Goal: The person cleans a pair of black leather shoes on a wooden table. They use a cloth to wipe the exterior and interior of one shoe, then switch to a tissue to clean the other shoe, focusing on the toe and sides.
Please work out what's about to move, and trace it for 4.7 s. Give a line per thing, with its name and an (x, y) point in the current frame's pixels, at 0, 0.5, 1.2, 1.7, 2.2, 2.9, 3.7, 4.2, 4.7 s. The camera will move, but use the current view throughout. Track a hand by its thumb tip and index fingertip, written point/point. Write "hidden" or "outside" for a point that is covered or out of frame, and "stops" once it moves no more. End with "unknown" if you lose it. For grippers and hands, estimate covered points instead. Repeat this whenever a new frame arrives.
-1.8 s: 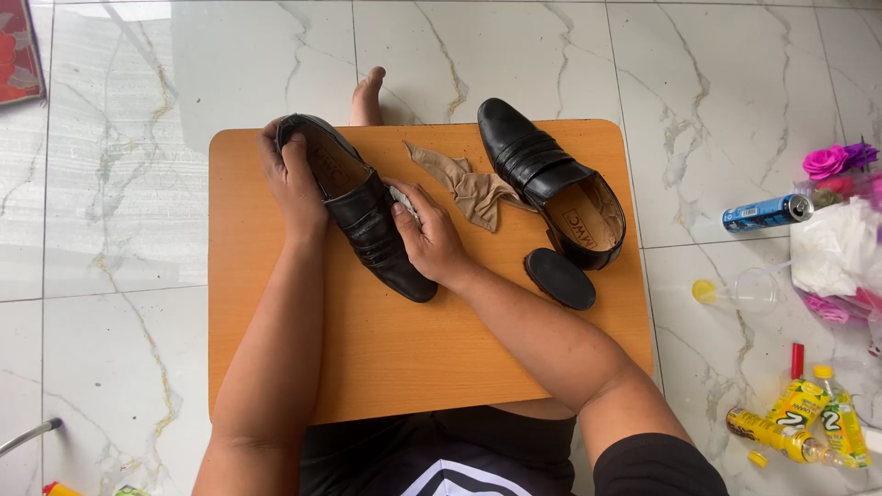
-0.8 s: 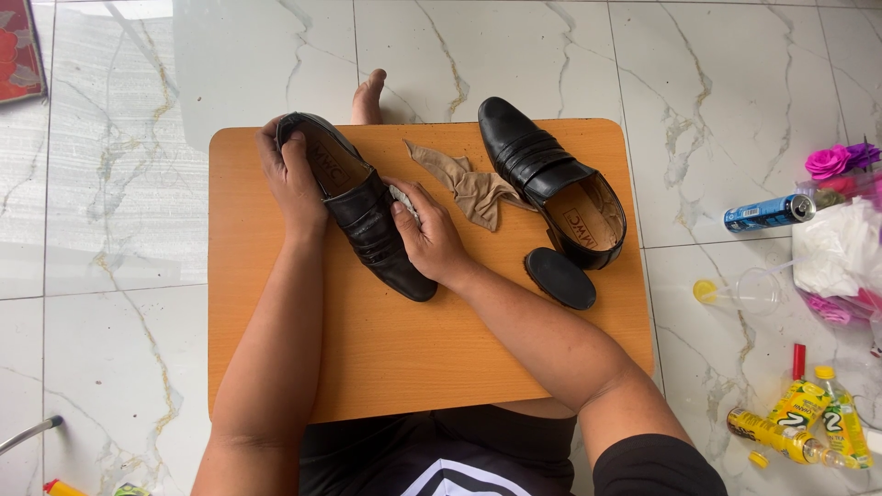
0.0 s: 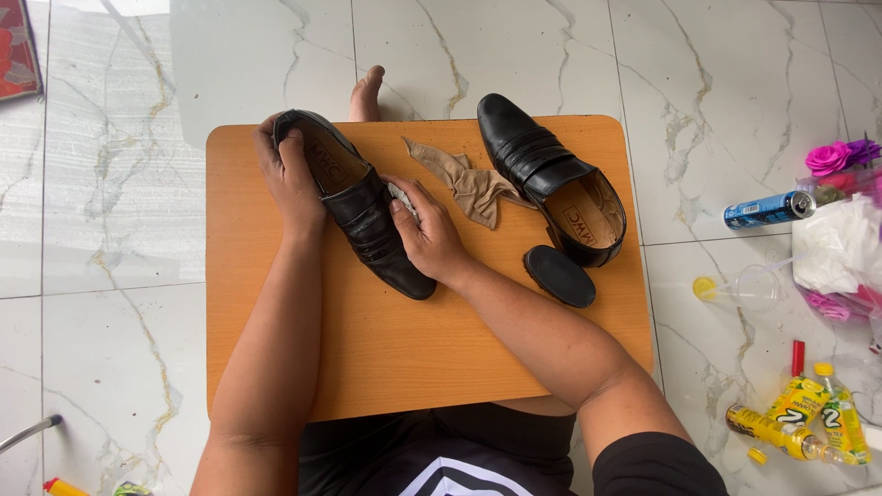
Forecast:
black leather shoe: (357, 205) (358, 206) (391, 267) (390, 267) (376, 290) (371, 259) (320, 178) (328, 173) (377, 192)
white tissue: (402, 198) (403, 199) hidden hidden (431, 184) (383, 208) (379, 212) hidden hidden
left hand: (301, 131)/(295, 118) (301, 133)/(294, 118) (367, 189)/(392, 147) (370, 186)/(395, 149) (381, 211)/(421, 181) (331, 167)/(357, 138) (237, 143)/(220, 119) (254, 148)/(230, 112) (216, 141)/(268, 168)
right hand: (396, 202)/(381, 178) (398, 202)/(381, 181) (427, 178)/(408, 155) (426, 180)/(408, 160) (443, 167)/(420, 156) (385, 217)/(363, 180) (373, 219)/(364, 182) (362, 227)/(382, 177) (401, 203)/(400, 159)

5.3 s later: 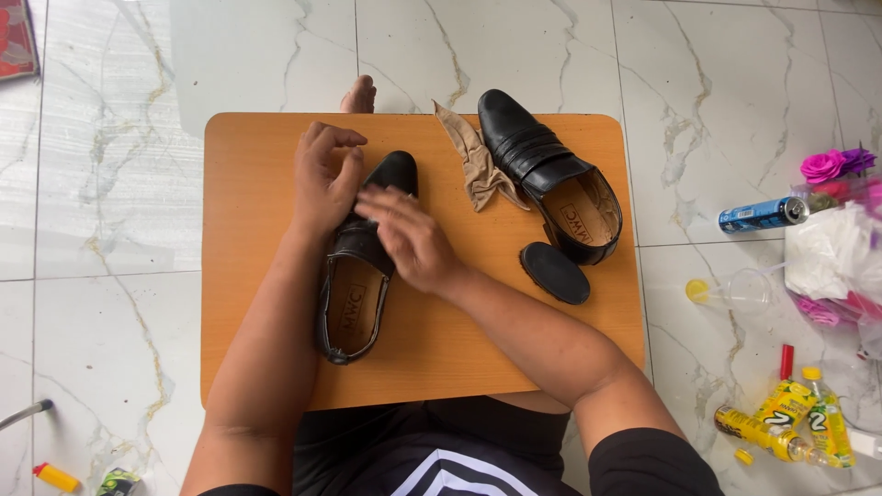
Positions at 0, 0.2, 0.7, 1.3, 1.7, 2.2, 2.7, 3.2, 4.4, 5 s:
black leather shoe: (362, 254) (360, 262) (359, 271) (359, 273) (324, 252) (361, 265) (368, 233) (378, 216) (392, 223) (387, 237)
white tissue: hidden hidden hidden (337, 167) (376, 189) (387, 175) (383, 244) (440, 288) (460, 211) (415, 276)
left hand: (359, 152)/(365, 143) (379, 161)/(370, 173) (360, 178)/(376, 159) (383, 183)/(401, 171) (320, 146)/(340, 132) (387, 174)/(397, 169) (352, 137)/(364, 145) (333, 129)/(346, 137) (395, 210)/(376, 199) (348, 196)/(351, 160)
right hand: (378, 228)/(354, 205) (375, 240)/(347, 216) (380, 254)/(346, 224) (419, 173)/(393, 178) (374, 222)/(369, 205) (397, 189)/(386, 163) (387, 262)/(379, 230) (437, 306)/(437, 278) (457, 218)/(462, 199) (410, 288)/(416, 277)

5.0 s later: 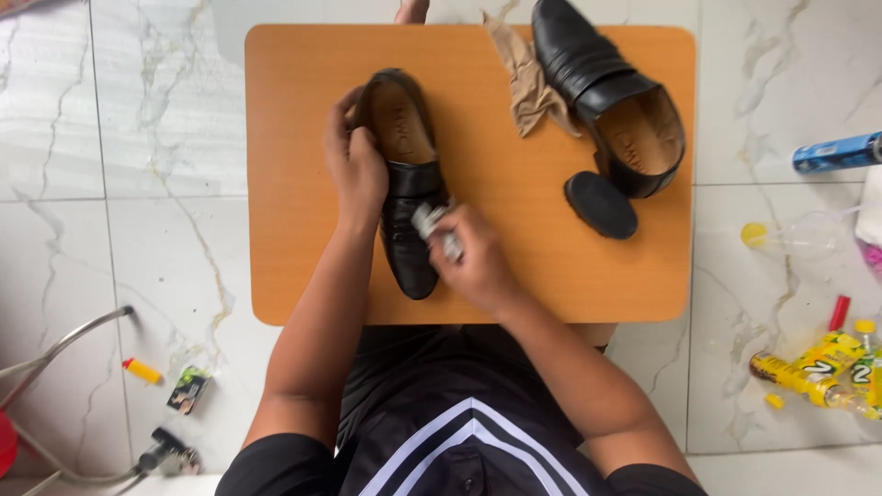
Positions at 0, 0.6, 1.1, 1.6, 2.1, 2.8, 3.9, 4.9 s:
black leather shoe: (409, 183) (405, 192) (405, 192) (405, 192) (395, 208) (363, 190) (394, 140) (385, 181)
black leather shoe: (609, 95) (609, 95) (644, 83) (629, 90) (620, 108) stops
white tissue: (438, 230) (664, 242) (660, 209) (671, 203) (674, 229) stops
tan cloth: (531, 85) (531, 85) (531, 85) (531, 85) (531, 85) (511, 95) (370, 124) (436, 73)
left hand: (363, 135)/(365, 89) (612, 161)/(622, 128) (724, 154)/(710, 137) (682, 192)/(671, 171) (422, 121)/(406, 117) (326, 217)/(336, 159) (374, 204)/(356, 139) (353, 211)/(345, 146)
right hand: (434, 243)/(440, 232) (681, 257)/(694, 239) (680, 209)/(681, 204) (680, 216)/(711, 186) (506, 190)/(509, 149) (514, 124)/(515, 125) (380, 187)/(357, 157) (448, 107)/(457, 87)

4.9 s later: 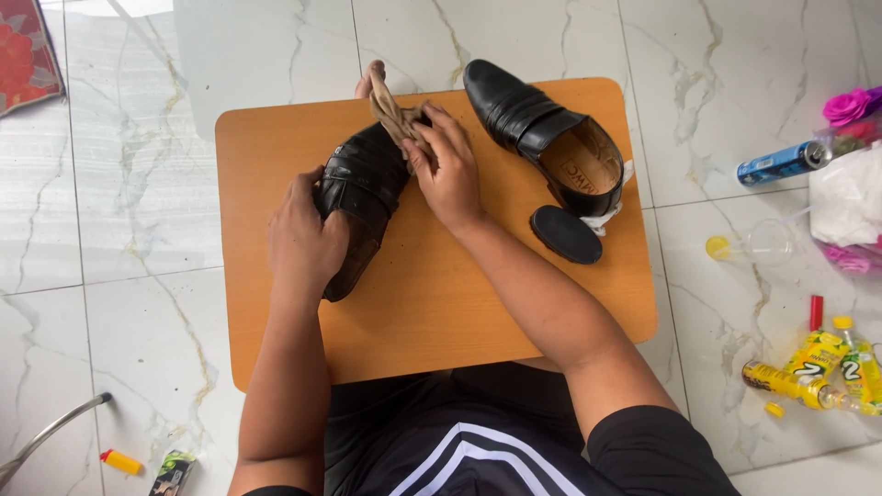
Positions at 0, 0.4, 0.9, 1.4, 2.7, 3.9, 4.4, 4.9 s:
tan cloth: (395, 116) (367, 131) (409, 131) (411, 134) (397, 136) stops
right hand: (406, 138)/(412, 122) (399, 161)/(381, 138) (432, 140)/(439, 140) (435, 133)/(441, 134) (409, 152)/(406, 130) stops

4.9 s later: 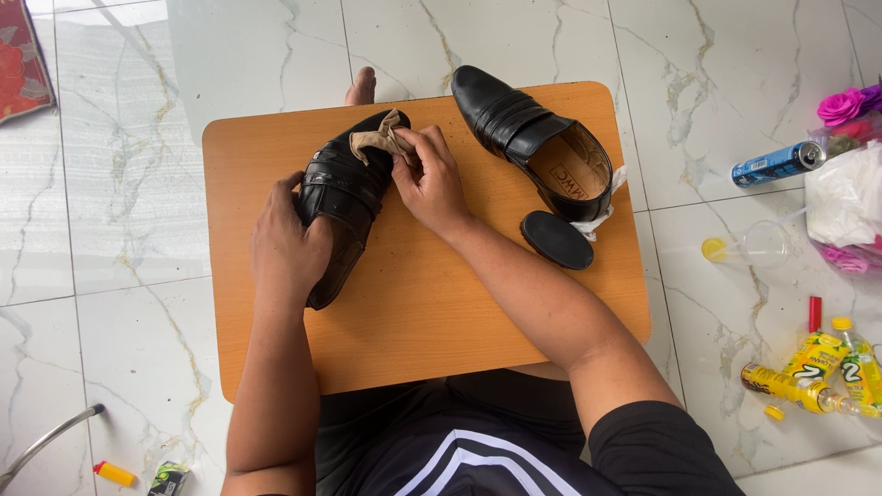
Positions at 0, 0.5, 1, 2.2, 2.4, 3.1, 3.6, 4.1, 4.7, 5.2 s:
black leather shoe: (340, 203) (340, 203) (340, 202) (340, 202) (340, 205) (340, 201) (340, 201) (340, 204) (338, 208) (323, 124)
tan cloth: (382, 138) (383, 138) (383, 137) (368, 156) (352, 170) (360, 153) (361, 149) (359, 159) (354, 161) (344, 164)
left hand: (318, 222)/(301, 178) (319, 221)/(301, 177) (318, 221)/(300, 178) (318, 222)/(300, 179) (318, 221)/(301, 179) (319, 220)/(301, 180) (319, 220)/(300, 179) (318, 223)/(300, 179) (310, 213)/(315, 189) (300, 151)/(315, 146)
right hand: (396, 156)/(392, 137) (396, 155)/(392, 137) (398, 154)/(391, 136) (390, 167)/(377, 146) (373, 181)/(354, 155) (383, 167)/(368, 142) (387, 162)/(374, 135) (383, 169)/(367, 147) (378, 181)/(361, 161) (368, 198)/(354, 172)

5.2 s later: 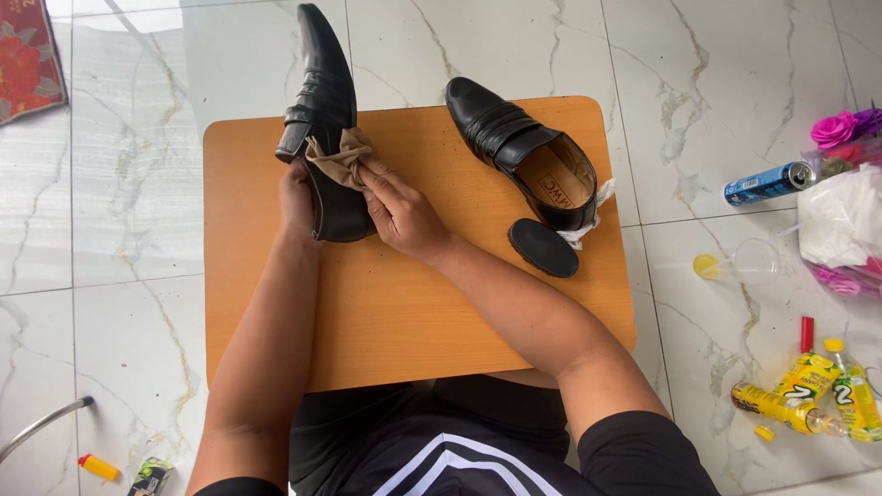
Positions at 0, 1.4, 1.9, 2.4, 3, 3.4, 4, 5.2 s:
black leather shoe: (325, 124) (278, 115) (279, 113) (280, 111) stops
tan cloth: (343, 158) (332, 188) stops
left hand: (301, 148)/(316, 144) (258, 141)/(311, 112) (280, 142)/(315, 117) (275, 139)/(313, 120) (274, 140)/(314, 120) (276, 141)/(314, 121) (276, 143)/(313, 122) (279, 142)/(320, 122)
right hand: (364, 192)/(352, 167) (362, 203)/(344, 185) (359, 207)/(344, 187) (361, 207)/(345, 187) (360, 207)/(343, 186) (361, 209)/(344, 188) (361, 208)/(344, 187) (364, 203)/(348, 181)

